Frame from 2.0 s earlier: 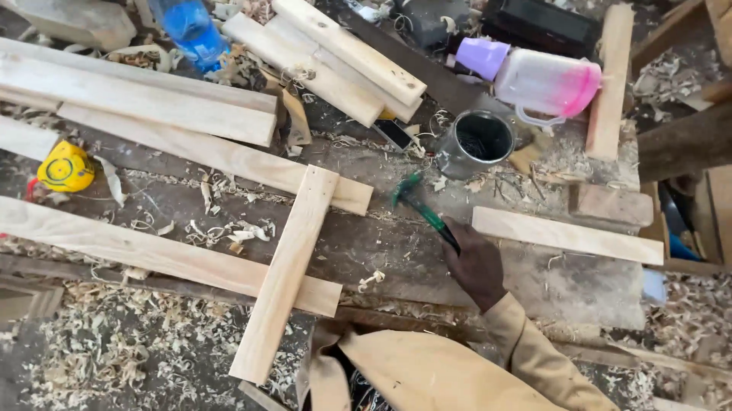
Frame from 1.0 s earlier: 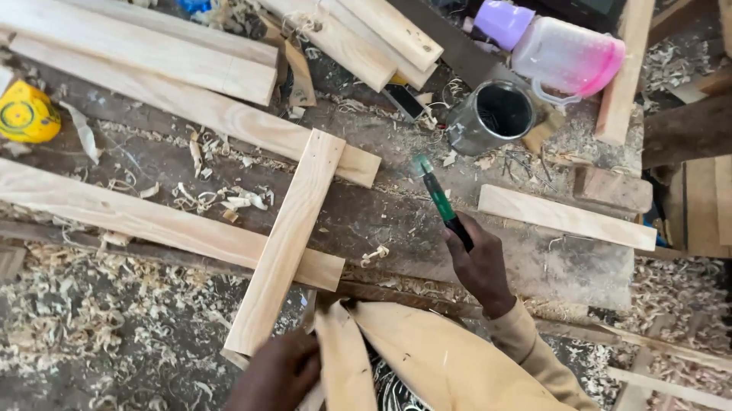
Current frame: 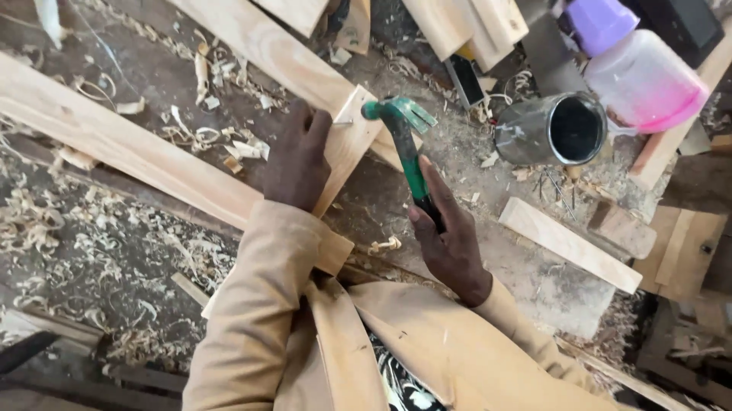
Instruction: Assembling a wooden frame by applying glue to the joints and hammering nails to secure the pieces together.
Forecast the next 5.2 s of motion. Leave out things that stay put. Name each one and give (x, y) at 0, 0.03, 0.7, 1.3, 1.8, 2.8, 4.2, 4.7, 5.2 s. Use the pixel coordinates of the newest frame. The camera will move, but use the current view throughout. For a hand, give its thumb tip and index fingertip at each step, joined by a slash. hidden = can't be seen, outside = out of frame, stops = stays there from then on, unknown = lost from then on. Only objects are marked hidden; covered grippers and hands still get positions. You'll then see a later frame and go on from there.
green claw hammer: (413, 174) (412, 173) (401, 155) (493, 188) (496, 170) (492, 183) (449, 141) (407, 171) (400, 165)
short wooden crosspiece: (320, 194) (321, 190) (326, 184) (326, 163) (326, 163) (354, 144) (334, 159) (336, 167) (337, 157)
left hand: (317, 135)/(322, 130) (317, 135)/(322, 130) (321, 129)/(323, 129) (592, 122)/(624, 104) (603, 206)/(610, 205) (385, 131)/(393, 115) (319, 137)/(327, 126) (315, 137)/(322, 132) (320, 145)/(327, 142)
right hand: (415, 210)/(425, 163) (414, 211)/(423, 163) (410, 195)/(408, 166) (493, 205)/(498, 180) (500, 203)/(508, 185) (482, 208)/(487, 180) (450, 180)/(451, 143) (419, 210)/(419, 168) (410, 219)/(405, 191)

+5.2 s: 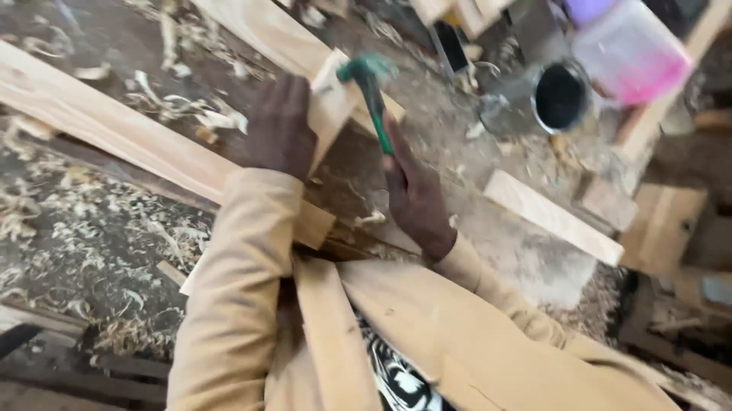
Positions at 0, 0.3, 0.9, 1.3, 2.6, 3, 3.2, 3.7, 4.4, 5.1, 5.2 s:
green claw hammer: (382, 131) (433, 136) (395, 152) (477, 172) (417, 141) (394, 150) (425, 138) (418, 131) (393, 150) (438, 139) (438, 137)
short wooden crosspiece: (320, 131) (332, 119) (330, 125) (329, 129) (325, 131) (327, 135) (330, 132) (328, 112) (327, 131) (332, 128) (321, 129)
small steel nail: (323, 89) (337, 101) (340, 100) (340, 100) (341, 95) (340, 98) (342, 98) (337, 91) (339, 96) (344, 101) (336, 87)
left hand: (301, 115)/(307, 110) (309, 105)/(314, 107) (306, 107)/(320, 105) (302, 100)/(314, 102) (306, 99)/(318, 98) (313, 91)/(317, 101) (313, 91)/(317, 100) (309, 100)/(322, 99) (313, 94)/(317, 102) (310, 104)/(325, 103) (303, 112)/(323, 100)
right hand: (393, 186)/(387, 158) (437, 175)/(444, 128) (407, 188)/(418, 155) (452, 212)/(489, 177) (424, 177)/(433, 134) (402, 181)/(408, 141) (420, 180)/(431, 139) (422, 171)/(434, 127) (399, 181)/(407, 142) (434, 173)/(449, 129) (440, 175)/(455, 133)

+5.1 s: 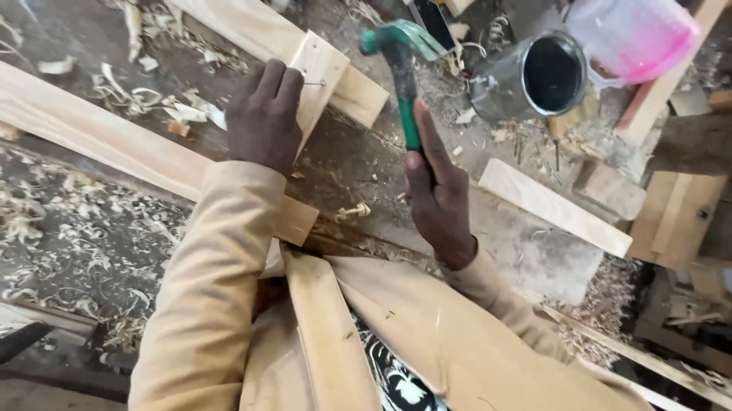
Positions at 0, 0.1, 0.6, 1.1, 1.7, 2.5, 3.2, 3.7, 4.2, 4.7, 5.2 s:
green claw hammer: (408, 120) (407, 117) (390, 131) (391, 133) (433, 162) (395, 119) (377, 109) (417, 100) (432, 119) stops
short wooden crosspiece: (309, 114) (298, 116) (296, 129) (294, 130) (298, 125) (304, 104) (298, 93) (249, 172) (257, 156) (251, 161) (238, 165)
long pale wooden plank: (234, 17) (234, 17) (234, 17) (234, 17) (234, 17) (234, 17) (234, 17) (234, 17) outside outside outside
small steel nail: (312, 83) (303, 68) (309, 77) (309, 78) (310, 82) (317, 56) (312, 45) hidden hidden hidden hidden
left hand: (277, 88)/(292, 85) (270, 97)/(290, 82) (267, 81)/(278, 79) (270, 86)/(287, 76) (269, 82)/(282, 82) (287, 56)/(296, 60) (300, 57)/(295, 60) (357, 142)/(352, 100) (282, 162)/(252, 114) (275, 162)/(249, 115) (282, 149)/(253, 103)
right hand: (406, 157)/(419, 108) (413, 159)/(428, 112) (385, 170)/(391, 125) (373, 176)/(380, 132) (397, 184)/(415, 141) (393, 151)/(403, 105) (380, 145)/(385, 102) (410, 115)/(421, 82) (313, 65)/(302, 54) (315, 60)/(304, 64) (302, 95)/(315, 53)

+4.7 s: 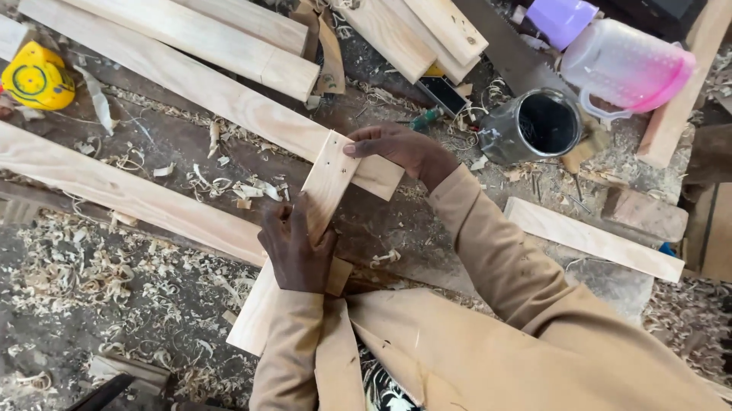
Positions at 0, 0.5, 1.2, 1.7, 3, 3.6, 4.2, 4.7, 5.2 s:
green claw hammer: (428, 120) (428, 120) (428, 120) (428, 120) (443, 173) (375, 175) (395, 171) (372, 172) (429, 163)
short wooden crosspiece: (303, 228) (297, 232) (297, 231) (295, 224) (287, 227) (280, 231) (288, 230) (286, 230) (287, 223)
long pale wooden plank: (206, 88) (194, 83) (204, 103) (199, 94) (236, 100) stops
left hand: (322, 227)/(301, 195) (326, 216)/(303, 185) (330, 215)/(307, 179) (324, 228)/(297, 193) (330, 140)/(332, 141) (329, 138)/(328, 141) (292, 143)/(295, 135) (288, 136)/(295, 127) (312, 151)/(318, 142)
right hand: (347, 147)/(340, 149) (339, 175)/(347, 142) (364, 176)/(357, 134) (373, 141)/(371, 116) (451, 197)/(459, 169) (385, 205)/(374, 165) (387, 202)/(382, 164) (397, 209)/(388, 185) (435, 196)/(429, 161)

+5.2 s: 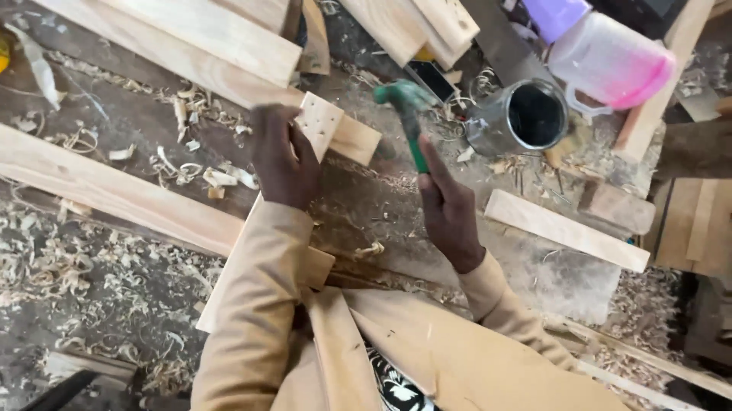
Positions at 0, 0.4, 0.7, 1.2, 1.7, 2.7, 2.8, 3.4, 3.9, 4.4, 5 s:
green claw hammer: (417, 151) (473, 188) (501, 218) (546, 245) (407, 182) (388, 154) (377, 159) (385, 149) (438, 145) (443, 166) (443, 166)
short wooden crosspiece: (265, 211) (273, 218) (273, 218) (273, 218) (304, 176) (309, 168) (311, 163) (311, 164) (269, 221) (306, 209) (259, 177)
long pale wooden plank: (200, 66) (200, 66) (200, 66) (200, 66) (200, 66) (200, 66) (200, 66) (200, 66) (200, 66) (198, 65) (128, 39)
long wood-grained plank: (126, 205) (126, 205) (126, 205) (126, 205) (126, 205) (126, 205) (126, 205) (126, 205) (126, 205) (126, 205) (72, 200)
left hand: (294, 133)/(301, 123) (390, 230)/(389, 225) (416, 219)/(415, 209) (433, 249)/(438, 243) (298, 123)/(302, 127) (284, 133)/(294, 126) (284, 134)/(296, 125) (291, 126)/(296, 127) (332, 217)/(312, 194) (288, 285)/(240, 258) (244, 256)/(188, 236)
right hand: (424, 185)/(419, 148) (486, 214)/(493, 182) (518, 243)/(530, 214) (563, 264)/(582, 242) (429, 210)/(428, 174) (377, 185)/(379, 147) (379, 187)/(381, 152) (390, 178)/(386, 142) (405, 183)/(415, 157) (362, 156)/(376, 126) (268, 230)/(288, 189)

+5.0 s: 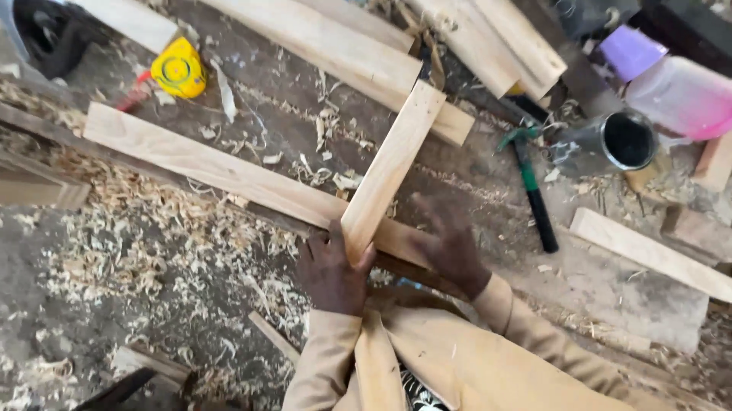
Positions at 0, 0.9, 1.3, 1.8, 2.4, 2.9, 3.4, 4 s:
short wooden crosspiece: (388, 177) (411, 150) (407, 185) (406, 193) (400, 154) (404, 144) stops
long pale wooden plank: (326, 63) (342, 40) (370, 45) (340, 24) stops
long wood-grained plank: (254, 185) (288, 160) (314, 176) (314, 176) (314, 176) (314, 176) (300, 176) (257, 158)
long greyish wooden plank: (337, 14) (337, 14) (337, 14) outside outside outside outside hidden
left hand: (375, 242)/(333, 222) (407, 218)/(368, 200) (395, 251)/(360, 229) (390, 253)/(352, 231) (396, 201)/(359, 181) (365, 204)/(348, 141) (338, 233)/(323, 194) (383, 250)/(353, 221)
right hand: (400, 221)/(421, 186) (426, 237)/(437, 202) (465, 160)/(471, 138) (354, 30)/outside (391, 26)/(392, 4) (458, 155)/(451, 142) (426, 252)/(444, 205) (398, 248)/(410, 210)

